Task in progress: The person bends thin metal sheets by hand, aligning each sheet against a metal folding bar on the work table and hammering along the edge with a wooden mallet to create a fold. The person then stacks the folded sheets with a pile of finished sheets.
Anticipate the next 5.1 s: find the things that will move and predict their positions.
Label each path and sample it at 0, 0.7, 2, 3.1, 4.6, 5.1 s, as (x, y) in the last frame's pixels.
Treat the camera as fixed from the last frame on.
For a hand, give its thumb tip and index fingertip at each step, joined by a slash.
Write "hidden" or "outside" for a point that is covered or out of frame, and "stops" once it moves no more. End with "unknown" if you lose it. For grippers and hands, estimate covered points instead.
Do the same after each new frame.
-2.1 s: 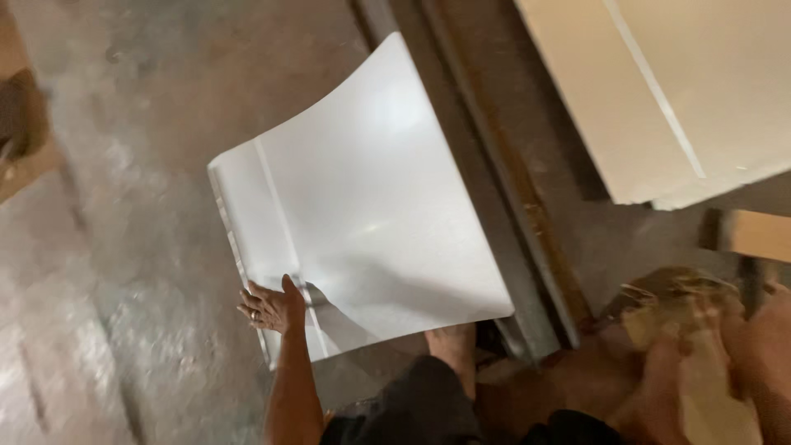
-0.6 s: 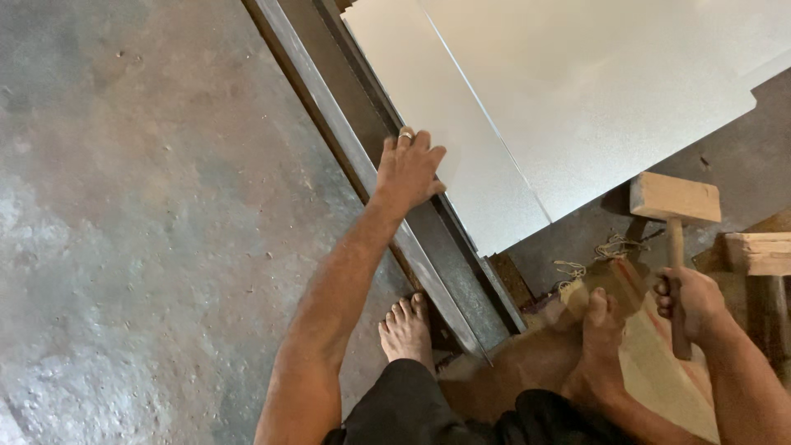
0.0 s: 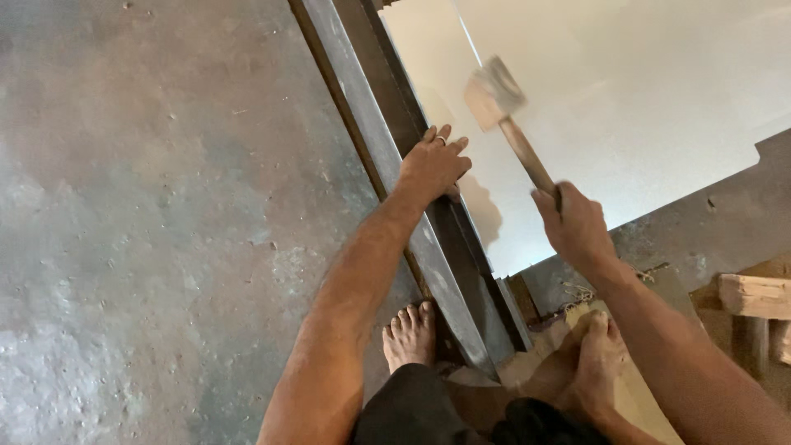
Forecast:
metal sheet with notched corners: (593, 111) (598, 108) (593, 127) (589, 157) hidden hidden
wooden mallet with smooth block head: (502, 109) (414, 34) (479, 59) (481, 140) (525, 270) (507, 237)
left hand: (452, 199)/(460, 168) (458, 204)/(465, 172) (455, 196)/(465, 178) (492, 257)/(490, 253) unknown
right hand: (541, 193)/(553, 207) (459, 98)/(478, 108) (495, 141)/(502, 153) (519, 224)/(531, 234) (554, 341)/(560, 339) (534, 302)/(546, 306)

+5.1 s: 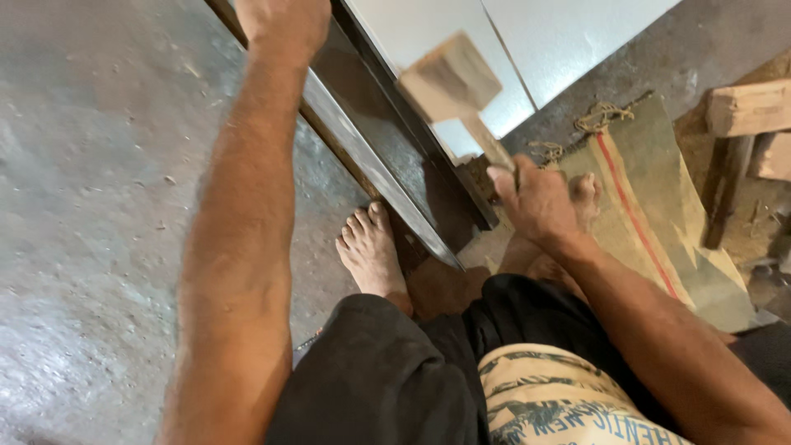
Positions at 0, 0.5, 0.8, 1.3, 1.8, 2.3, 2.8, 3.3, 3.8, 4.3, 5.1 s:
metal sheet with notched corners: hidden hidden outside outside outside (211, 146) (192, 153) (202, 139) (210, 128) (192, 127) (193, 139)
wooden mallet with smooth block head: (457, 93) outside (702, 25) (704, 96) stops
wooden mallet with worn narrow head: (749, 114) (749, 114) (749, 114) (749, 114) (749, 114) (749, 114) (749, 114) (749, 114) (761, 101) (505, 91) (433, 95)
right hand: (497, 169)/(513, 169) (466, 89)/(475, 108) (618, 125)/(621, 142) (510, 106)/(506, 108) (502, 148)/(490, 145) (405, 125)/(405, 115) (370, 133)/(376, 125) (687, 82)/(712, 66) (708, 162)/(721, 169) (542, 212)/(524, 217) (489, 215)/(510, 184)

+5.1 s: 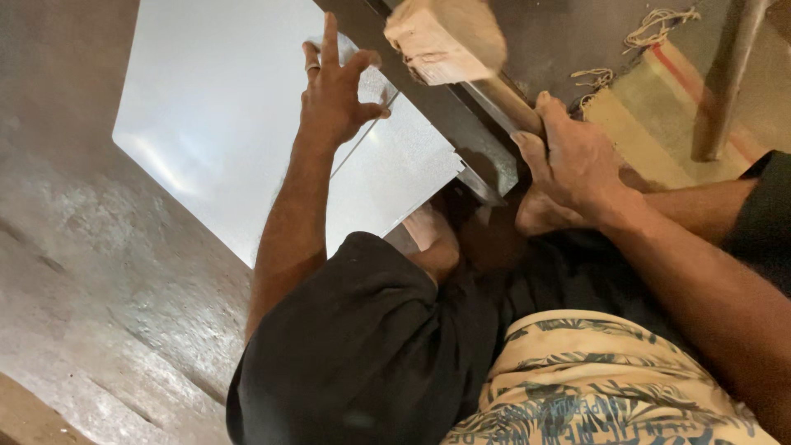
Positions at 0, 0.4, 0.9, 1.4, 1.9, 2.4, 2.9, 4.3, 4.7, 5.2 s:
wooden mallet with worn narrow head: (447, 40) (545, 21) outside outside outside outside outside outside outside (383, 22)
left hand: (384, 117)/(376, 68) (385, 115)/(376, 68) (386, 119)/(366, 28) (385, 104)/(359, 30) outside outside outside (394, 108)/(318, 35) (391, 108)/(317, 33) (387, 109)/(314, 33)
right hand: (518, 141)/(539, 110) (539, 115)/(543, 111) (563, 93)/(556, 121) outside (451, 12)/(468, 14) outside outside outside (419, 41)/(448, 42) (476, 91)/(504, 91)

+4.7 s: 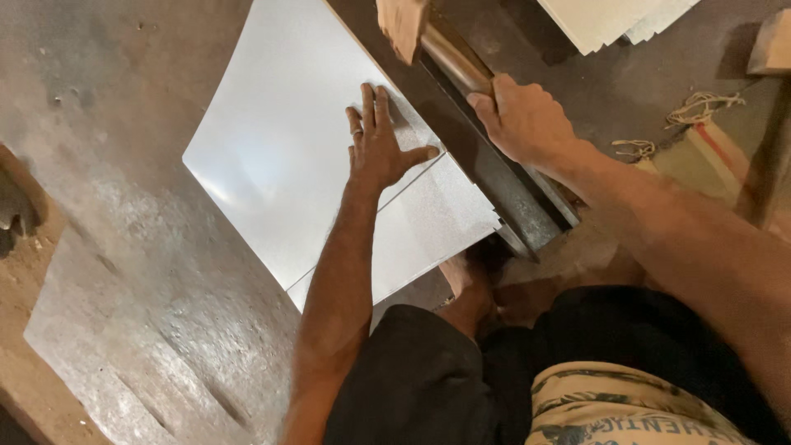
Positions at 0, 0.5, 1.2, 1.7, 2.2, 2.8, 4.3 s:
wooden mallet with worn narrow head: (405, 25) (442, 90) (578, 117) (512, 83) (457, 96) (422, 61) outside
right hand: (472, 108)/(498, 109) (522, 156)/(548, 157) (556, 164)/(558, 196) (558, 160)/(569, 189) (533, 144)/(542, 175) (505, 103)/(515, 139) (477, 72)/(490, 104)

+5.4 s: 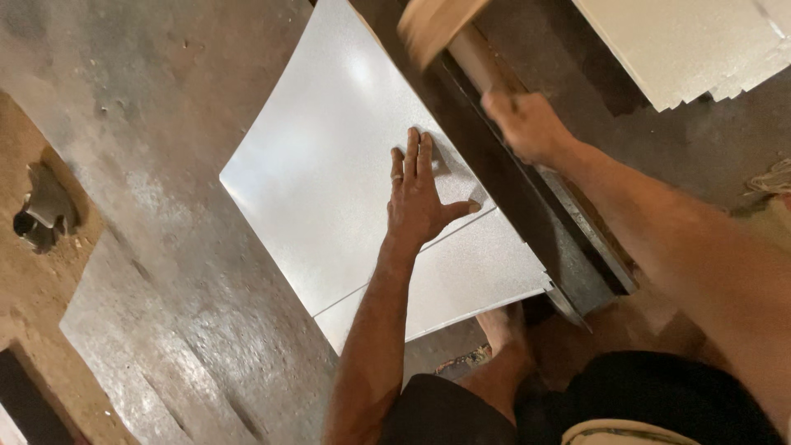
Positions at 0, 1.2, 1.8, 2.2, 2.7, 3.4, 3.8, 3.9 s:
metal sheet with notched corners: (371, 192) (369, 186) (371, 188) (368, 199) (271, 259) (90, 350) (343, 191) (397, 160)
wooden mallet with worn narrow head: (439, 25) outside outside (515, 60) (582, 149) (650, 212) stops
left hand: (479, 213)/(424, 136) (480, 213)/(425, 137) (479, 212)/(423, 137) (525, 296)/(513, 240) (241, 368)/(231, 365) unknown
right hand: (506, 67)/(513, 106) (466, 2)/(473, 49) outside (557, 144)/(571, 167) (594, 182)/(606, 174) outside (454, 280)/(448, 288) (480, 284)/(469, 273)

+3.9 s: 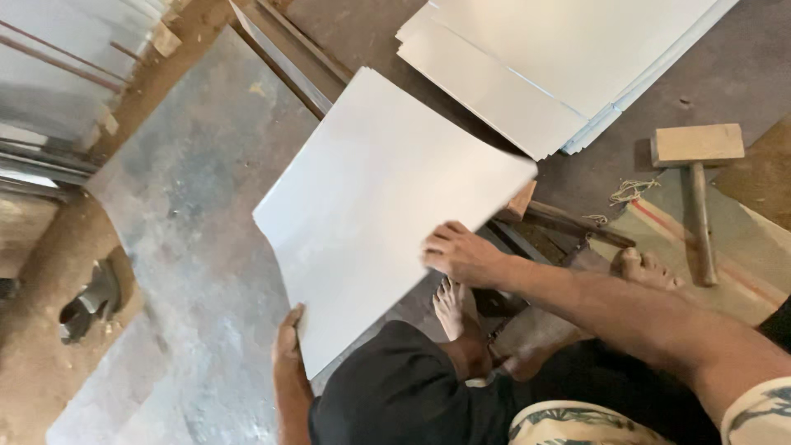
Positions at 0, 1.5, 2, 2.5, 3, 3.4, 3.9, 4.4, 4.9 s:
metal sheet with notched corners: (377, 204) (358, 256) (357, 256) (355, 255) (353, 254) (350, 246) (353, 231) (349, 238) (347, 238)
wooden mallet with worn narrow head: (520, 200) (508, 216) (510, 236) (487, 236) (602, 221) (514, 238) (590, 103) (411, 108) (373, 109)
left hand: (297, 304)/(308, 305) (447, 238)/(433, 213) unknown
right hand: (433, 269)/(426, 264) (584, 239)/(598, 230) (564, 281)/(588, 279) (547, 265)/(574, 282) (573, 270)/(588, 289) (570, 276)/(588, 302) (497, 141)/(497, 138) (460, 153)/(469, 170) (420, 141)/(431, 159)

